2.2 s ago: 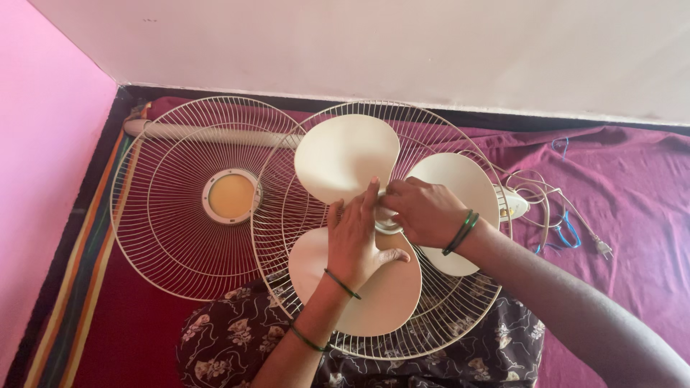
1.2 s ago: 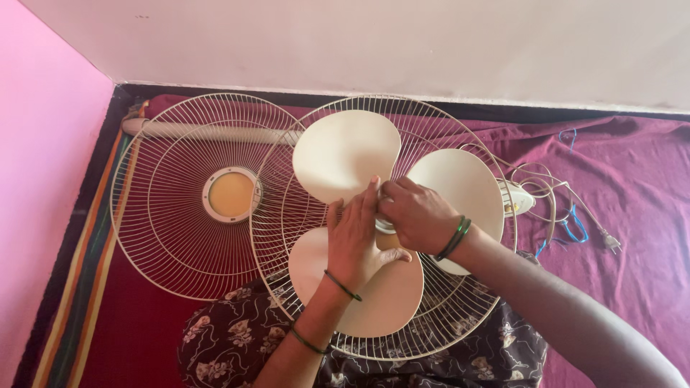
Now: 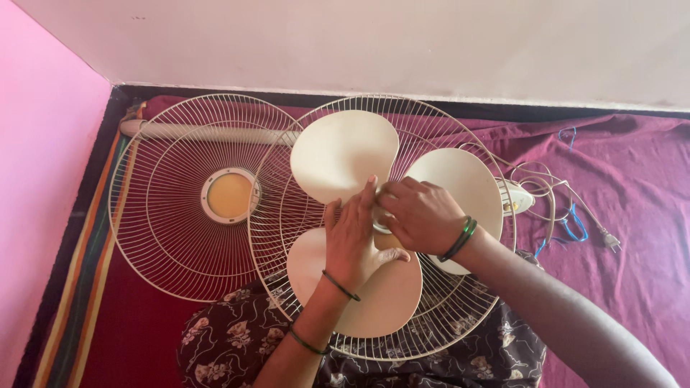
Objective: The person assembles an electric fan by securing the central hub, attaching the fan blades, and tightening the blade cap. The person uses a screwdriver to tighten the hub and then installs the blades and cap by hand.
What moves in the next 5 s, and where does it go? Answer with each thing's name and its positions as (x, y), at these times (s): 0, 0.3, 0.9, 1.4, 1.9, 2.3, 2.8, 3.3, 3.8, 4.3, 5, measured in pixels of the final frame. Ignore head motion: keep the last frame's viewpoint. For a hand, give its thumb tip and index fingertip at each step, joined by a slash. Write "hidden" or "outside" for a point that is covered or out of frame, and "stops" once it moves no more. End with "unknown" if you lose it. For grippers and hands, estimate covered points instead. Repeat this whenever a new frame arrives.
left hand: (408, 264)/(368, 180) (412, 259)/(368, 178) (414, 261)/(370, 180) (401, 249)/(369, 181) (409, 266)/(368, 183) (409, 264)/(369, 181) (412, 265)/(369, 183) (407, 252)/(370, 182) (405, 243)/(371, 181) (405, 236)/(381, 198) (406, 246)/(369, 190)
right hand: (388, 223)/(382, 209) (387, 226)/(377, 215) (388, 224)/(375, 212) (389, 218)/(385, 200) (389, 220)/(383, 207) (387, 223)/(382, 210) (394, 224)/(381, 205) (398, 219)/(387, 201) (403, 218)/(392, 182) (405, 233)/(409, 184) (396, 233)/(382, 215)

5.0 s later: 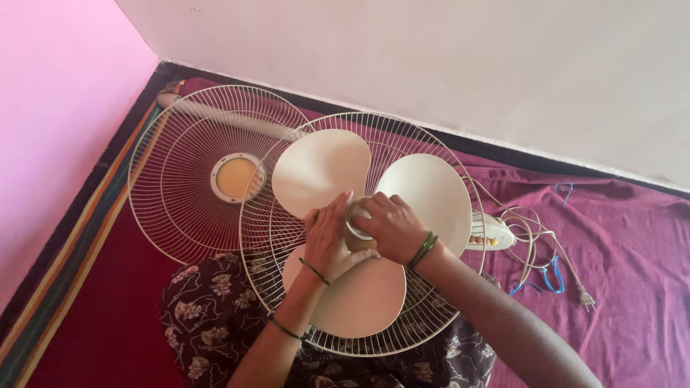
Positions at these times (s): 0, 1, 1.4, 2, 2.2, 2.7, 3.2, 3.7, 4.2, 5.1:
right hand: (365, 238)/(355, 219) (364, 243)/(353, 220) (360, 245)/(352, 219) (361, 234)/(362, 213) (354, 244)/(356, 219) (366, 234)/(360, 220) (359, 229)/(365, 209) (360, 230)/(359, 218) (363, 229)/(367, 211) (358, 232)/(365, 217)

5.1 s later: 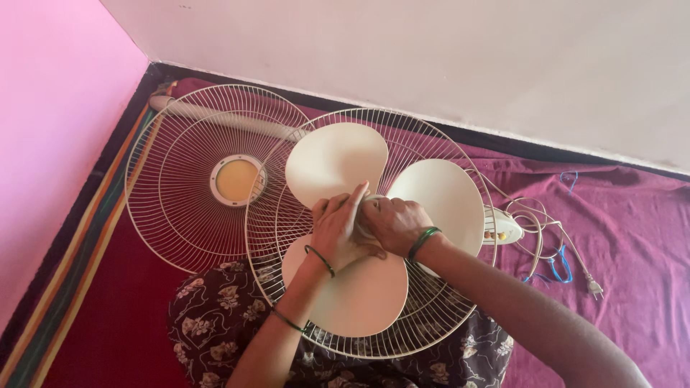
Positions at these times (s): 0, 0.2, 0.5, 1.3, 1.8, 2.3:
left hand: (382, 260)/(361, 182) (381, 260)/(361, 180) (381, 258)/(361, 182) (388, 252)/(362, 183) (384, 251)/(363, 183) (379, 241)/(363, 179)

